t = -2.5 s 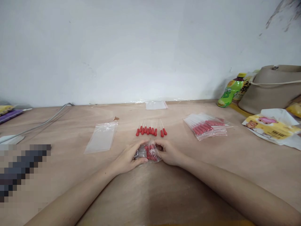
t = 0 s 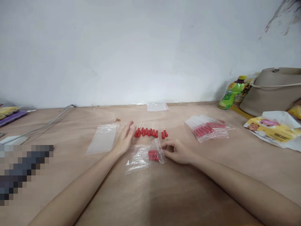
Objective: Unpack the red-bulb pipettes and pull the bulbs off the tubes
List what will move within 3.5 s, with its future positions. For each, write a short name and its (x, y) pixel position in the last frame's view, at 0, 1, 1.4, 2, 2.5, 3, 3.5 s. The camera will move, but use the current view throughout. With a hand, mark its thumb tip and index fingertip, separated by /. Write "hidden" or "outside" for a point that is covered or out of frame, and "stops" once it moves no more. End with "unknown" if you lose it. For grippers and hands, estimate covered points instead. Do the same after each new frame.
bunch of red-bulb pipettes: (150, 156) (156, 151) (164, 147) (151, 122) (141, 128) stops
left hand: (134, 127)/(133, 121) (149, 161)/(151, 142) (150, 162)/(152, 144) (124, 120)/(130, 119) (128, 120)/(136, 120) (146, 129)/(141, 123) (141, 125)/(140, 133)
right hand: (162, 151)/(158, 151) (161, 153)/(160, 149) (169, 148)/(168, 145) (152, 123)/(151, 124) (143, 134)/(140, 126) (157, 147)/(161, 150) (158, 148)/(162, 152)

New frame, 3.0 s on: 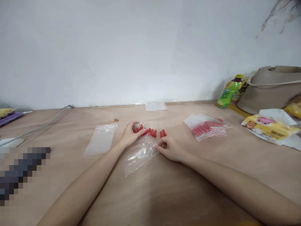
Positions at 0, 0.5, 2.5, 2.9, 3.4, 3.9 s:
clear zip bag: (141, 155) (141, 155) hidden (97, 142) stops
clear zip bag: (197, 127) (197, 127) (197, 127) (195, 127) (192, 124) (161, 163)
bunch of red-bulb pipettes: hidden hidden hidden hidden (190, 127) (159, 165)
left hand: (144, 129)/(139, 123) (139, 125)/(139, 133) unknown
right hand: (156, 147)/(159, 150) (156, 148)/(160, 151) (187, 124)/(192, 121) (196, 122)/(200, 123) (191, 115)/(193, 120) (164, 146)/(166, 149)

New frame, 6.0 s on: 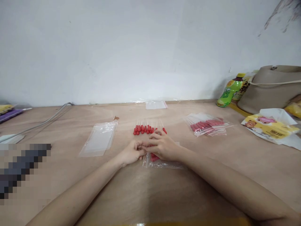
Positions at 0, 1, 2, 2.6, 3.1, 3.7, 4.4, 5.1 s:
bunch of red-bulb pipettes: (156, 157) (156, 157) (159, 153) (159, 153) (158, 152) (154, 156) (149, 152) (127, 143)
left hand: (151, 152)/(154, 149) (144, 149)/(145, 153) (150, 152)/(155, 149) (156, 162)/(158, 151) (155, 158)/(158, 154) (151, 161)/(153, 158) (146, 156)/(149, 153) (120, 144)/(120, 141)
right hand: (149, 151)/(145, 152) (154, 151)/(151, 154) (166, 155)/(160, 149) (165, 153)/(160, 147) (168, 153)/(165, 150) (168, 154)/(164, 150) (169, 152)/(164, 146) (169, 152)/(165, 148)

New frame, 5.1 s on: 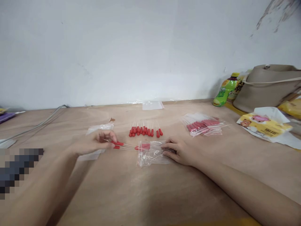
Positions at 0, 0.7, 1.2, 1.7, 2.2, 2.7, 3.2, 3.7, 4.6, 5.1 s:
bunch of red-bulb pipettes: (121, 146) (126, 129) (128, 131) stops
bunch of red-bulb pipettes: (147, 147) (147, 147) (147, 147) (147, 147) (148, 149) (149, 152) (148, 151) (146, 154) (139, 125) (142, 125)
left hand: (114, 147)/(115, 144) (126, 132)/(128, 128) (126, 129)/(126, 127) (126, 132)/(126, 131) (140, 151)/(143, 148) (145, 157)/(146, 157) (144, 154)/(149, 148) (145, 156)/(150, 153) (132, 126)/(137, 125) (144, 125)/(141, 128)

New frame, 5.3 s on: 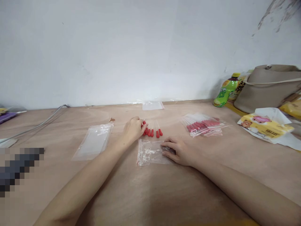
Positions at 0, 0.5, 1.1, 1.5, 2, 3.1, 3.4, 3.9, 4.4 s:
clear zip bag: (155, 153) (155, 153) (154, 158) (143, 154) (89, 144) (86, 146) stops
clear zip bag: (197, 124) (197, 124) (197, 124) (197, 124) (194, 124) (151, 162) (151, 162) (147, 162) (144, 162)
bunch of red-bulb pipettes: hidden hidden hidden hidden hidden (154, 150) (153, 152) (148, 156) (148, 157)
left hand: (146, 124)/(143, 127) (146, 145)/(149, 138) (142, 154)/(142, 143) (135, 154)/(129, 157) (88, 139)/(83, 130) (144, 127)/(143, 124) (142, 136)/(140, 135) (152, 164)/(156, 146) (151, 163)/(159, 147)
right hand: (165, 153)/(160, 147) (164, 153)/(159, 147) (165, 158)/(159, 148) (194, 131)/(191, 128) (196, 129)/(196, 131) (162, 144)/(165, 147) (160, 147)/(160, 150) (159, 153)/(157, 147) (156, 155)/(154, 149)

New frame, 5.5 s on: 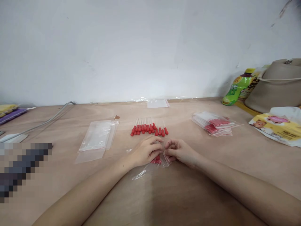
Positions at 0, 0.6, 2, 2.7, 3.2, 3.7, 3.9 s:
clear zip bag: (150, 162) (148, 160) (148, 155) stops
bunch of red-bulb pipettes: hidden hidden (151, 151) (151, 150) (152, 150) (152, 149) (160, 145)
left hand: (160, 150)/(163, 153) (158, 148)/(160, 150) (149, 160)/(151, 142) (150, 161)/(152, 143) stops
right hand: (163, 152)/(166, 148) (166, 153)/(164, 155) (156, 158)/(155, 151) (158, 152)/(155, 151) (162, 149)/(159, 151) (164, 152)/(157, 150) (167, 147)/(161, 146)

